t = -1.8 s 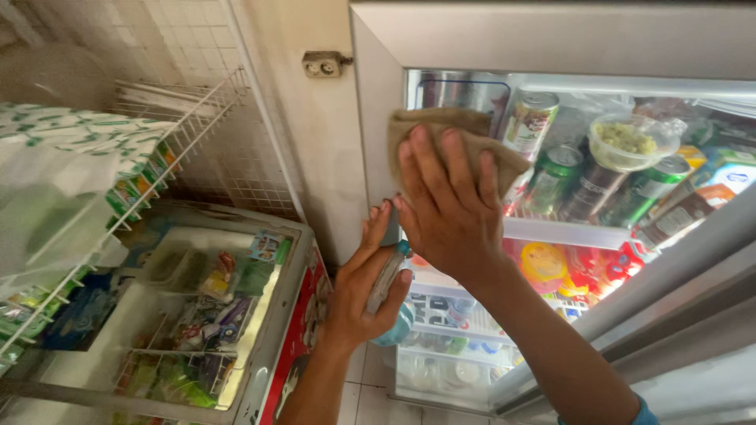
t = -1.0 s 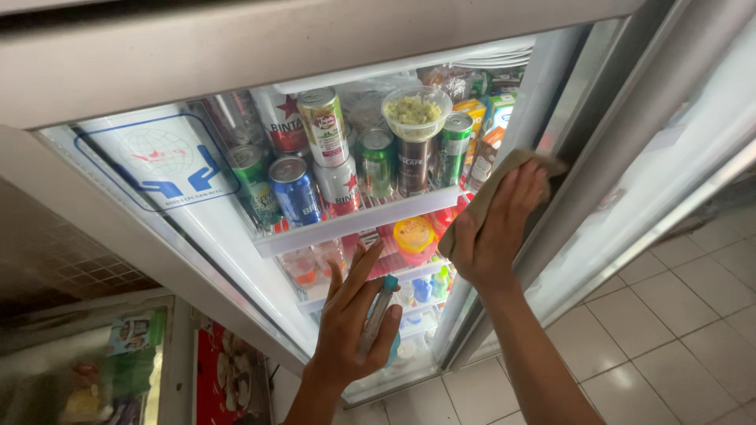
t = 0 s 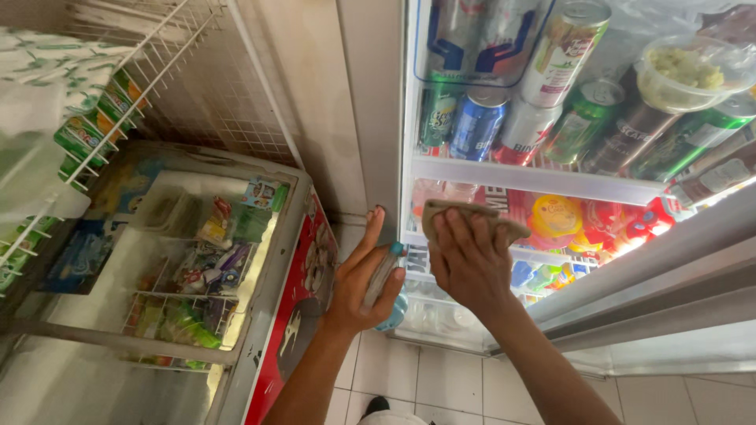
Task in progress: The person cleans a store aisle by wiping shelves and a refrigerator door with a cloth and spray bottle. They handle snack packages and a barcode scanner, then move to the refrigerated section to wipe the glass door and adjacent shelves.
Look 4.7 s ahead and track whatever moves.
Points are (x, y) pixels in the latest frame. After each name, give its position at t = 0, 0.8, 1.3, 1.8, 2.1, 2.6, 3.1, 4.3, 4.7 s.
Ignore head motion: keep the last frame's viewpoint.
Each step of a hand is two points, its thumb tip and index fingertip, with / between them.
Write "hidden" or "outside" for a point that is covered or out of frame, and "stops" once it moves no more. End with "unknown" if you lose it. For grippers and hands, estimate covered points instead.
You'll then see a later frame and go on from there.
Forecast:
olive-brown cleaning cloth: (472, 222) (498, 173) (583, 230) (631, 294) (665, 315) (475, 234) (477, 219) (599, 294) (586, 275)
blue spray bottle: (387, 293) (366, 291) (426, 294) (513, 315) (546, 331) (420, 303) (392, 311) (481, 339) (469, 337)
left hand: (398, 267)/(397, 250) (380, 276)/(388, 263) (446, 291)/(450, 273) (543, 298)/(545, 287) (582, 313)/(575, 306) (422, 290)/(419, 275) (388, 293)/(390, 280) (491, 333)/(491, 320) (476, 325)/(473, 316)
right hand: (431, 242)/(436, 211) (442, 208)/(490, 173) (537, 238)/(590, 209) (617, 302)/(661, 283) (656, 333)/(700, 307) (429, 256)/(458, 233) (428, 259)/(460, 227) (560, 297)/(619, 297) (537, 283)/(596, 284)

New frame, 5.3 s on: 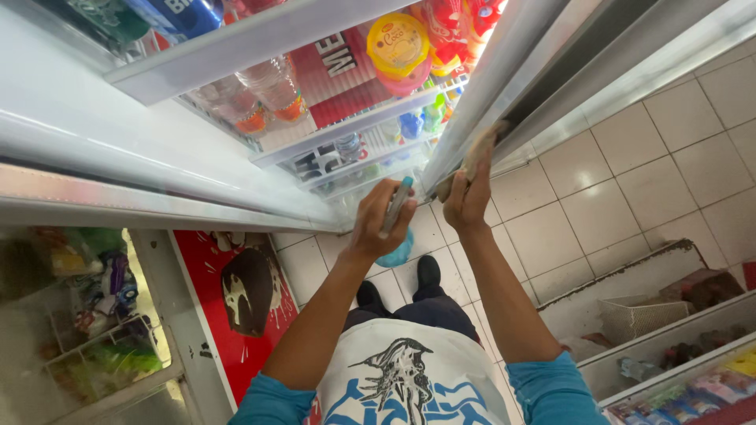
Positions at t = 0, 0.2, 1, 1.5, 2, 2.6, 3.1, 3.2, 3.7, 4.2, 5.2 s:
olive-brown cleaning cloth: (472, 159) (463, 160) (343, 202) (307, 214) (435, 165) (434, 164) (320, 203) (308, 212) (361, 199) (423, 223) outside
blue spray bottle: (396, 230) (381, 239) (269, 286) (277, 284) (346, 254) (353, 253) (290, 282) (282, 283) (309, 275) (378, 268) outside
left hand: (413, 200)/(407, 192) (400, 206)/(391, 206) (255, 272)/(251, 240) (273, 280)/(274, 249) (352, 250)/(353, 223) (359, 249)/(357, 224) (288, 270)/(285, 248) (276, 271)/(274, 250) (311, 264)/(308, 245) (388, 252)/(390, 234) outside
right hand: (460, 173)/(482, 145) (450, 176)/(481, 143) (330, 221)/(321, 202) (295, 228)/(285, 219) (413, 177)/(448, 162) (403, 174)/(452, 154) (283, 248)/(312, 210) (278, 253)/(279, 223) (346, 224)/(351, 201) (425, 231)/(434, 214) outside

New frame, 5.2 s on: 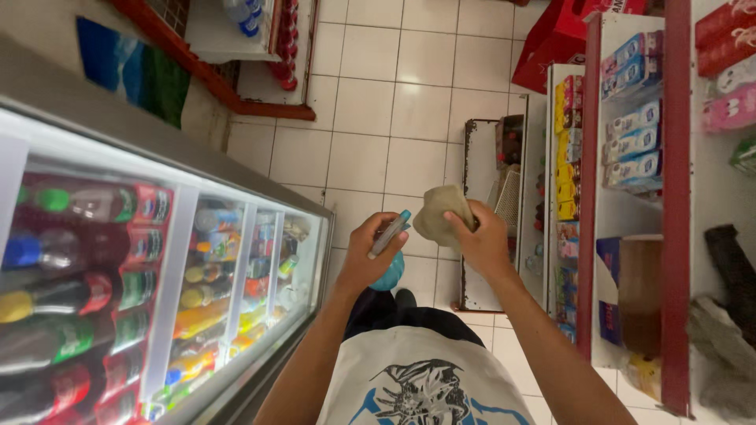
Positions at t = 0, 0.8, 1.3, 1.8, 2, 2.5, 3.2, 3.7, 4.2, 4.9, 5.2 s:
olive-brown cleaning cloth: (444, 214) (577, 37) outside outside outside outside outside outside outside outside outside
blue spray bottle: (387, 254) (530, 21) outside outside outside outside outside outside outside outside outside
left hand: (406, 236)/(401, 221) (564, 4)/(560, 15) outside outside outside outside outside outside outside outside outside
right hand: (446, 216)/(454, 207) (576, 41)/(585, 40) outside outside outside outside outside outside outside outside outside

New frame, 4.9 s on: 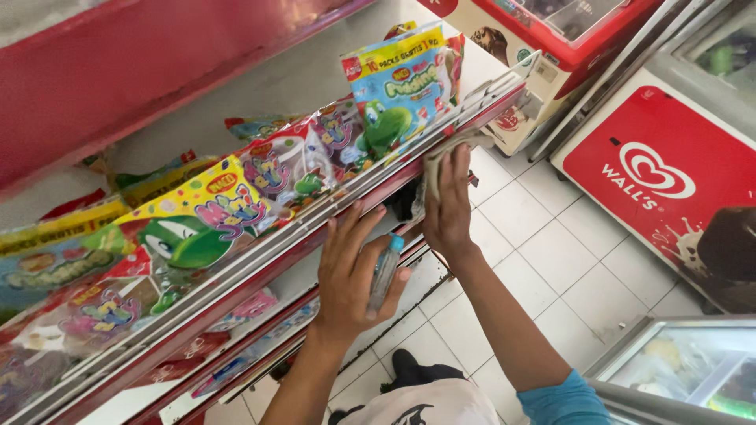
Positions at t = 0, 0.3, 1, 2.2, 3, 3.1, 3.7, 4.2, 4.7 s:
olive-brown cleaning cloth: (449, 156) (451, 137) (516, 87) (392, 184) (333, 229) (389, 206) outside outside outside
blue spray bottle: (385, 277) (420, 243) (441, 222) (327, 306) (287, 345) (286, 331) (237, 256) (144, 260) (397, 120)
left hand: (407, 265)/(390, 238) (444, 232)/(427, 206) (463, 212)/(448, 185) (348, 289)/(322, 270) (304, 313)/(286, 285) (303, 300)/(292, 269) (242, 118)/(232, 123) (189, 197)/(130, 122) (462, 60)/outside
right hand: (433, 183)/(446, 149) (430, 172)/(442, 135) (482, 126)/(506, 84) (377, 217)/(381, 184) (356, 248)/(343, 222) (413, 211)/(415, 177) (320, 90)/(287, 13) (286, 92)/(239, 20) outside

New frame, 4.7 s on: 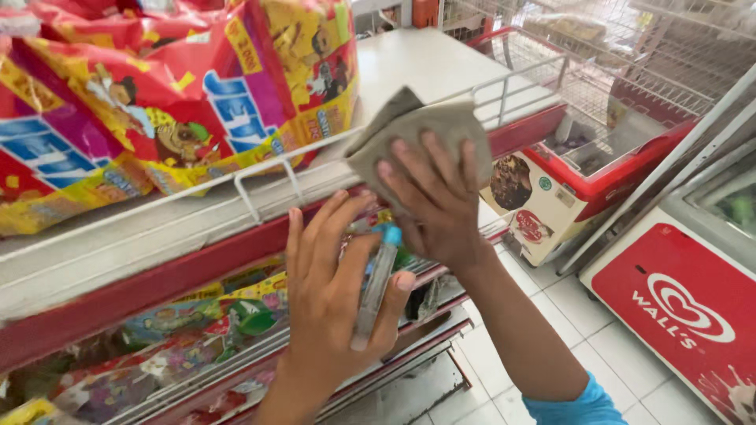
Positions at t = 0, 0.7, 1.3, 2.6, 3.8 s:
olive-brown cleaning cloth: (419, 139) (521, 110) (462, 144) (297, 198) (318, 333)
blue spray bottle: (376, 289) (441, 254) (409, 280) (126, 408) outside
left hand: (407, 268)/(380, 235) (466, 234)/(440, 203) (434, 258)/(409, 233) (149, 401)/(166, 348) outside
right hand: (407, 196)/(396, 158) (464, 178)/(483, 135) (436, 192)/(442, 151) (252, 269)/(257, 225) (327, 365)/(319, 338)

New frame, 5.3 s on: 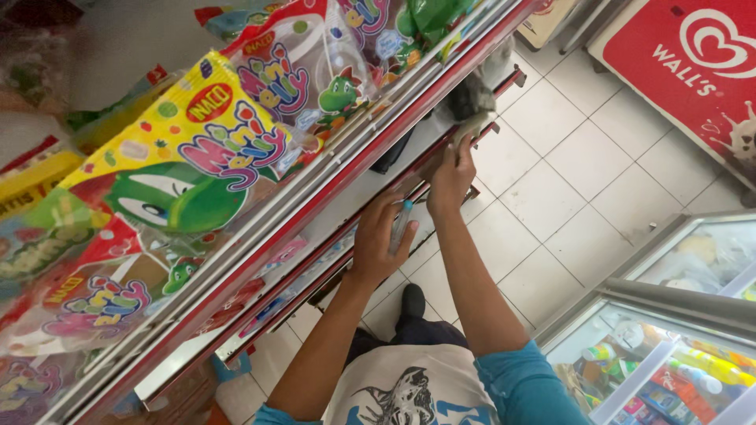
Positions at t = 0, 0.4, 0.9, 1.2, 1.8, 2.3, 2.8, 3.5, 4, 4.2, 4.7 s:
olive-brown cleaning cloth: (468, 130) (466, 136) (451, 149) (435, 162) (363, 227) (340, 242) (340, 266) (388, 240) (393, 234) (442, 247) (476, 212)
blue spray bottle: (399, 230) (432, 200) (432, 204) (389, 240) (343, 290) (315, 325) (291, 338) (339, 307) (368, 289) (399, 291) (425, 249)
left hand: (414, 222)/(403, 202) (447, 194)/(435, 175) (449, 199)/(437, 177) (405, 236)/(394, 218) (357, 282)/(344, 263) (328, 315)/(316, 294) (303, 336)/(295, 313) (350, 295)/(337, 277) (374, 272)/(363, 262) (408, 257)/(401, 251) (441, 207)/(429, 200)
right hand: (446, 146)/(463, 126) (455, 154)/(466, 134) (444, 179)/(446, 148) (423, 193)/(427, 162) (368, 255)/(354, 233) (352, 270)/(339, 248) (353, 280)/(349, 258) (408, 244)/(403, 222) (411, 240)/(397, 223) (465, 244)/(457, 232) (489, 216)/(490, 195)

